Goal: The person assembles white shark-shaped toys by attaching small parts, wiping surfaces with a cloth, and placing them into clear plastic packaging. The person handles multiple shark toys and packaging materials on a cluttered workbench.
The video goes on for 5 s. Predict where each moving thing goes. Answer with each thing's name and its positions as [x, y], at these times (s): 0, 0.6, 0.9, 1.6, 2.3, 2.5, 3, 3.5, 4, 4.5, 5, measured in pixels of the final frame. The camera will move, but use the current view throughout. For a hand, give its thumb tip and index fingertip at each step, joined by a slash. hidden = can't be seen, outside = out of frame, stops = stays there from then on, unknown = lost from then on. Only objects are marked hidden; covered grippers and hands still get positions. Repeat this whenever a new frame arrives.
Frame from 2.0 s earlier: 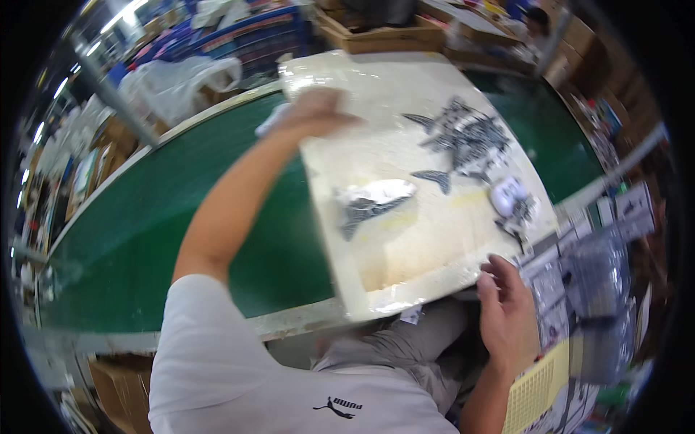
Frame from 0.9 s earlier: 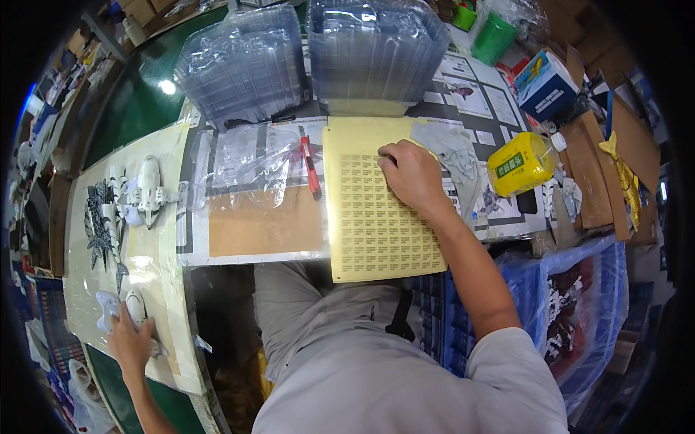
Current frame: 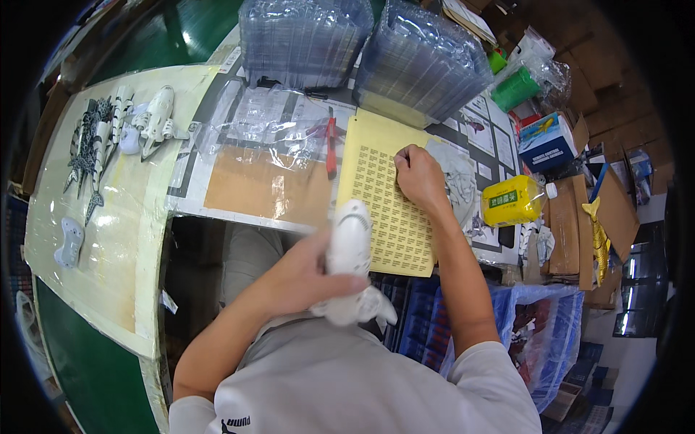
shark toy body: [350, 260] [358, 237] [355, 236] [334, 240] [204, 273] [148, 281] [101, 304] [89, 330] [102, 321] [117, 306] [86, 298]
segmented shark tail: [99, 168] [99, 168] [99, 168] [99, 168] [99, 168] [99, 168] [92, 142] [145, 276] [181, 266] [208, 237] [86, 179]
left hand: [364, 286]/[361, 232] [377, 256]/[359, 220] [375, 256]/[356, 221] [358, 266]/[339, 219] [244, 297]/[232, 227] [162, 281]/[163, 242] [106, 289]/[120, 269] [81, 346]/[78, 304] [96, 344]/[86, 292] [119, 324]/[90, 267] [100, 317]/[90, 261]
right hand: [398, 158]/[401, 159] [400, 160]/[400, 158] [410, 153]/[407, 161] [353, 212]/[349, 210] [218, 218]/[211, 207] [108, 153]/[111, 146] [106, 107]/[108, 91] [158, 312]/[136, 260] [168, 303]/[162, 260] [186, 260]/[182, 223] [316, 104]/[323, 77]

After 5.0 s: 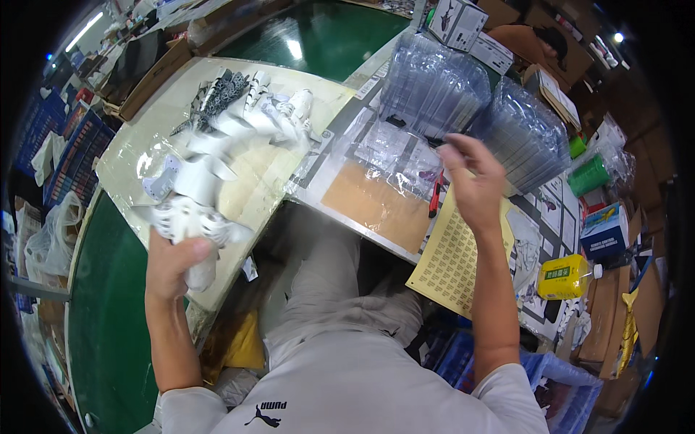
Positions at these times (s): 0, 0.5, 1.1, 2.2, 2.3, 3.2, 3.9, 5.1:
shark toy body: [193, 222] [276, 265] [314, 235] [406, 170] [402, 170] [419, 172] stops
white remote controller: [162, 177] [162, 177] [162, 177] [162, 177] [162, 177] [162, 177] [162, 177] [187, 169]
segmented shark tail: [233, 130] [372, 225] [407, 231] hidden hidden hidden [377, 154] [377, 154]
clear plastic packaging lid: hidden hidden hidden hidden hidden [529, 109] [579, 119] [400, 159]
left hand: [200, 244]/[202, 199] [298, 285]/[318, 214] [293, 173]/[337, 180] [380, 174]/[389, 151] [375, 176]/[385, 154] [480, 159]/[498, 147] [487, 103]/[486, 88] [201, 183]/[188, 163]
right hand: [443, 154]/[448, 134] [403, 207]/[394, 170] [408, 222]/[386, 211] [405, 193]/[413, 170] [404, 192]/[409, 165] [519, 126]/[521, 135] [598, 104]/[586, 99] [393, 183]/[382, 178]

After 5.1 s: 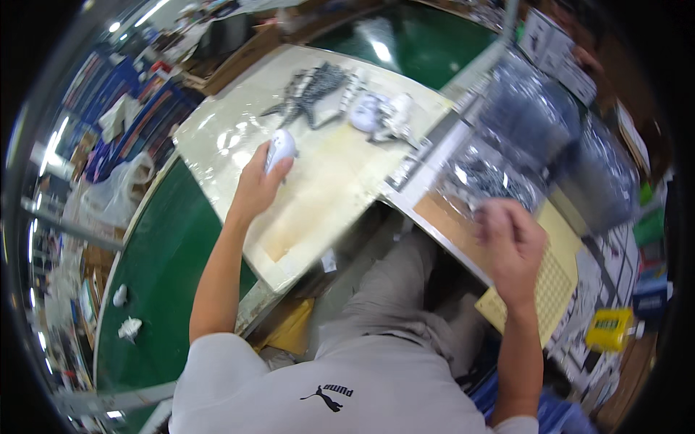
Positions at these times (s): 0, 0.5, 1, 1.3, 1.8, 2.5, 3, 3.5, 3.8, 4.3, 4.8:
white remote controller: [280, 152] [452, 251] [459, 254] [455, 249] [454, 250] [477, 253] [470, 256] stops
red utility knife: [528, 228] [528, 228] [528, 228] [528, 228] [527, 237] [526, 245] [500, 273] [473, 269] stops
left hand: [293, 168]/[279, 146] [426, 227]/[454, 223] [450, 253]/[454, 230] [449, 254]/[451, 227] [448, 255]/[452, 226] [483, 277]/[485, 223] [486, 290]/[467, 220] [485, 297]/[461, 221] [484, 295]/[463, 223] [482, 293]/[461, 224] [478, 289]/[459, 223]
right hand: [491, 206]/[480, 198] [489, 204]/[459, 218] [493, 210]/[465, 219] [470, 229]/[463, 219] [488, 226]/[471, 227] [534, 209]/[540, 218] [499, 280]/[503, 265] [478, 287]/[483, 270] [479, 287]/[483, 269] [479, 285]/[482, 268] [476, 285]/[477, 268]

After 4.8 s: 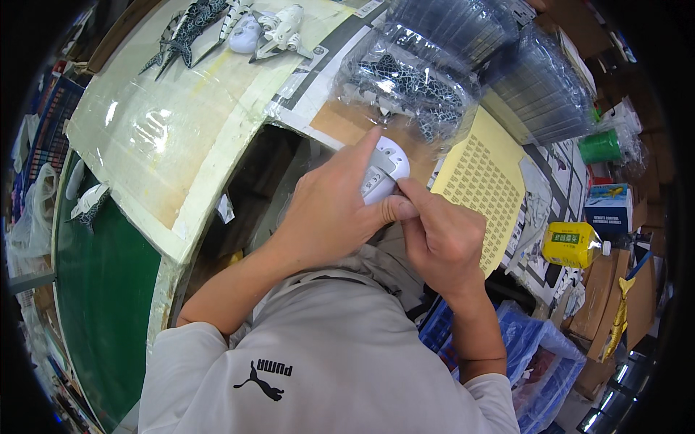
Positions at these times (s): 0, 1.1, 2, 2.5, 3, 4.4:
white remote controller: [383, 170] [365, 169] [369, 172] [369, 173] [368, 171] [325, 167]
red utility knife: [395, 182] [386, 177] [387, 178] [386, 180] [416, 170] [471, 138]
left hand: [409, 208]/[369, 131] [392, 193]/[380, 135] [403, 206]/[380, 140] [402, 206]/[380, 141] [398, 206]/[379, 141] [268, 126]/[339, 123]
right hand: [405, 204]/[402, 183] [392, 193]/[396, 170] [395, 194]/[396, 176] [394, 197]/[395, 178] [417, 178]/[422, 161] [364, 172]/[354, 183]

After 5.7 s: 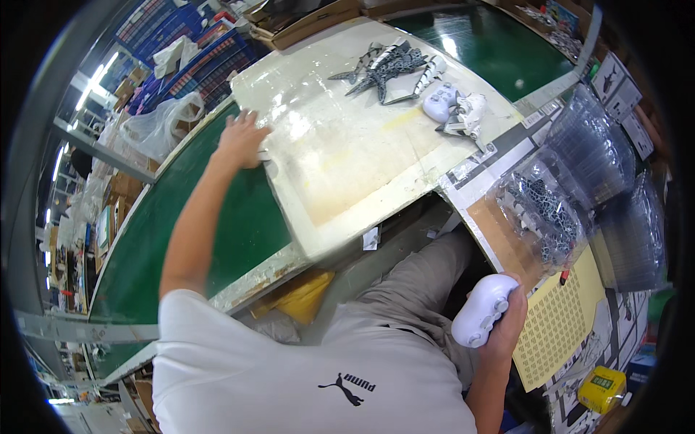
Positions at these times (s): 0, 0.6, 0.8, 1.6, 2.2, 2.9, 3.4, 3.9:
white remote controller: [483, 310] [504, 338] [516, 350] [535, 329] [572, 319] [573, 328] [577, 343] [559, 346]
gray wiping cloth: [591, 346] [591, 346] [591, 346] [606, 338] [597, 350] [616, 358] [598, 383] [575, 368]
shark toy body: [261, 154] hidden hidden [319, 137] stops
left hand: [259, 161]/[273, 135] [232, 115]/[230, 103] [251, 109]/[250, 104] [550, 336]/[554, 304] [579, 326]/[588, 301] [587, 320]/[585, 313] [593, 316]/[590, 335] [579, 314]/[577, 342]
right hand: [518, 283]/[493, 276] [540, 313]/[515, 307] [549, 330]/[528, 321] [601, 332]/[602, 328] [618, 353]/[619, 352] [633, 371]/[630, 365] [621, 382]/[621, 374] [593, 355]/[583, 351]

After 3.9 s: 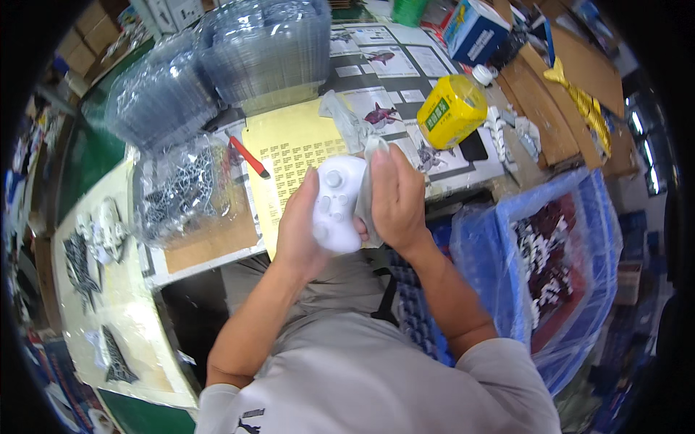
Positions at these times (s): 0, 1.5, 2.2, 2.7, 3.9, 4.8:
white remote controller: [338, 203] [311, 177] [316, 183] [331, 216] [295, 186] [301, 201]
gray wiping cloth: [371, 190] [342, 234] [367, 207] [397, 202] [423, 162] [423, 162]
small pale gray rag: [344, 119] [344, 119] [344, 119] [344, 119] [337, 144] [326, 116]
left hand: [305, 170]/[349, 170] [270, 167]/[312, 157] [277, 173]/[313, 154] [303, 184]/[350, 189] [265, 169]/[306, 163] [311, 239]/[265, 184]
right hand: [370, 155]/[360, 167] [353, 186]/[345, 199] [380, 167]/[370, 174] [395, 124]/[395, 138] [338, 124]/[328, 130] [326, 157]/[301, 144]

